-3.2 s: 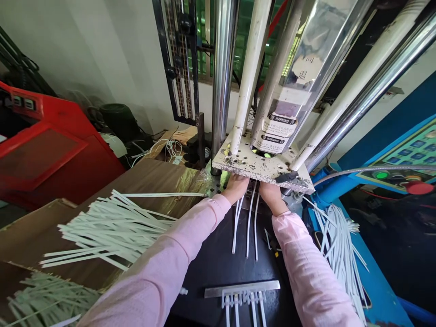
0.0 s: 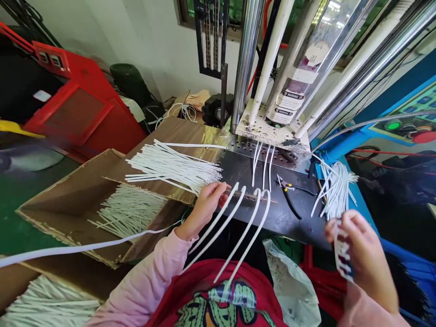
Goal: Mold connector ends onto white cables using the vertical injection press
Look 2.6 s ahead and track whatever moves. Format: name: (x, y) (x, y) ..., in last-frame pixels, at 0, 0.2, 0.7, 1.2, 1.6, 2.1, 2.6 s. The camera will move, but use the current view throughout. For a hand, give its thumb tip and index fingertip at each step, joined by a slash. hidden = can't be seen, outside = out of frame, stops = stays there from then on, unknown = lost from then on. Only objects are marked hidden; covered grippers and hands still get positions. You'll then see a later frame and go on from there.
metal cable holder bar: (251, 196) (252, 195) (251, 200) (247, 195) (255, 189) (246, 193) (267, 184)
set of four white cables: (235, 232) (235, 230) (242, 231) (241, 234) (241, 235) (234, 244) (215, 216)
left hand: (229, 184)/(230, 189) (230, 181)/(230, 186) (236, 184)/(237, 189) (241, 200)/(238, 208) (242, 204)/(239, 212) (266, 224)/(260, 233) (220, 186)/(224, 199)
right hand: (333, 234)/(324, 232) (325, 260)/(316, 247) (268, 191)/(257, 203) (254, 204)/(257, 209) (263, 200)/(265, 204) (251, 200)/(253, 204) (266, 195)/(269, 200)

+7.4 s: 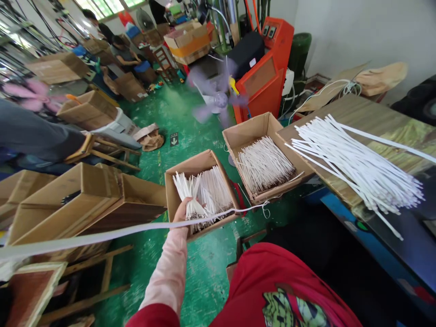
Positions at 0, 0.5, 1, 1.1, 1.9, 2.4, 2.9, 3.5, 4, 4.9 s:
large bundle of white cables: (189, 195) (179, 184) (196, 129) (217, 103) hidden hidden hidden hidden outside (394, 112)
left hand: (191, 198)/(198, 200) (187, 186)/(195, 185) (214, 143)/(215, 138) (241, 130)/(242, 126) unknown

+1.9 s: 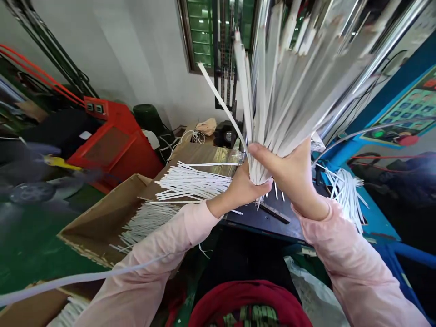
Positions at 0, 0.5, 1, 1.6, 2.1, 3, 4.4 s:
large bundle of white cables: (279, 118) (308, 133) (280, 128) (277, 127) (226, 116) (202, 145) (227, 158)
left hand: (273, 184)/(266, 165) (278, 176)/(275, 156) (270, 166)/(271, 151) (270, 167)/(269, 150) (240, 136)/(237, 137) (210, 145)/(210, 147) (237, 172)/(237, 172)
right hand: (247, 149)/(287, 100) (261, 145)/(283, 115) (256, 144)/(264, 128) (254, 143)/(261, 128) (229, 155)/(230, 122) (228, 168)/(221, 156) (250, 166)/(247, 166)

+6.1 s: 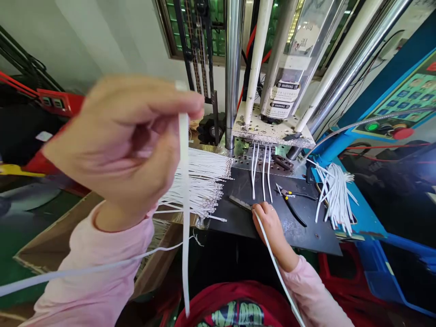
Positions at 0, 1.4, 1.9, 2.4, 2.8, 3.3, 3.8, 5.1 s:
metal cable holder bar: (248, 207) (253, 217) (253, 217) (250, 216) (250, 216) (250, 216) (251, 216) (254, 217)
single white cable: (278, 268) (289, 262) (276, 255) (279, 259) stops
single white cable: hidden hidden hidden hidden (231, 180) (384, 224) (283, 276) (279, 275)
single white cable: hidden hidden hidden hidden hidden (212, 151) (213, 243) (240, 274)
right hand: (256, 212)/(252, 213) (262, 216)/(259, 219) (263, 218)/(258, 218) (227, 175)/(227, 175) (251, 181)/(247, 181) (347, 196)/(347, 192) (269, 220)/(266, 221) (296, 203)/(296, 197)

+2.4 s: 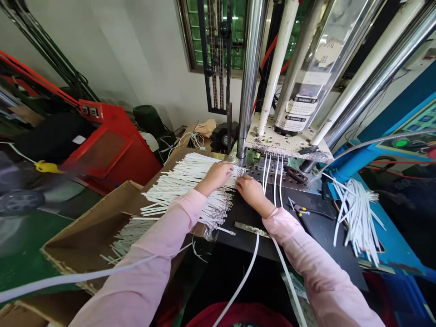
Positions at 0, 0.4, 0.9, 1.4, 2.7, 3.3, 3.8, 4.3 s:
metal cable holder bar: (256, 231) (256, 231) (256, 231) (261, 232) (264, 233) (265, 233) (267, 233) (262, 196)
metal cable holder bar: (276, 156) (276, 156) (276, 156) (276, 156) (276, 156) (276, 156) (277, 170) (279, 186)
set of four white cables: (273, 178) (273, 178) (273, 178) (273, 178) (273, 178) (273, 178) (273, 178) (296, 243)
single white cable: (287, 277) (287, 277) (287, 277) (287, 277) (287, 277) (303, 265) (302, 233) (315, 203)
single white cable: (243, 282) (243, 282) (243, 282) (243, 282) (243, 282) (249, 269) (261, 242) (251, 237)
single white cable: hidden (242, 191) (426, 263) (297, 308) (293, 305) (289, 286) (282, 252) (276, 239)
single white cable: hidden hidden (225, 161) (226, 265) (249, 298) (248, 277) (257, 246) (242, 243)
left hand: (230, 173)/(233, 172) (233, 168)/(235, 171) (233, 156)/(234, 159) (220, 183)/(225, 179) (251, 229)/(253, 231) (249, 225)/(253, 229) (247, 227)/(254, 228) (243, 195)/(248, 193)
right hand: (237, 185)/(238, 185) (262, 194)/(258, 193) (374, 223)/(375, 217) (281, 238)/(277, 239) (311, 222)/(310, 214) (304, 188)/(302, 184) (282, 156)/(284, 151) (300, 175)/(301, 183)

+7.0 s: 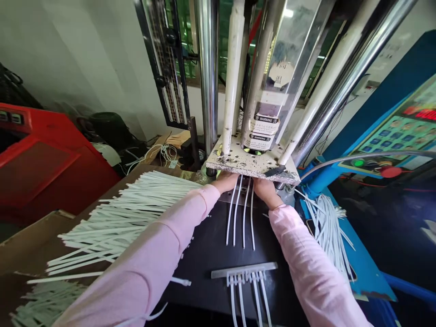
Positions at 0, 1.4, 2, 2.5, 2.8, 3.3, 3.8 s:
metal cable holder bar: (244, 270) (244, 270) (244, 270) (229, 275) (241, 288) (238, 292) (226, 257)
set of four white cables: (249, 302) (249, 302) (249, 302) outside outside outside (228, 287)
white plastic runner scrap: (245, 277) (245, 277) (245, 277) (235, 276) hidden hidden hidden
single white cable: (245, 213) (237, 242) stops
single white cable: (236, 212) (228, 236) stops
single white cable: (252, 215) (244, 250) stops
single white cable: (230, 211) (224, 230) stops
left hand: (237, 180)/(243, 173) (168, 289)/(191, 256) (184, 310)/(199, 268) (223, 282)/(227, 279) (215, 284)/(220, 283) (204, 277)/(211, 274) (223, 316)/outside

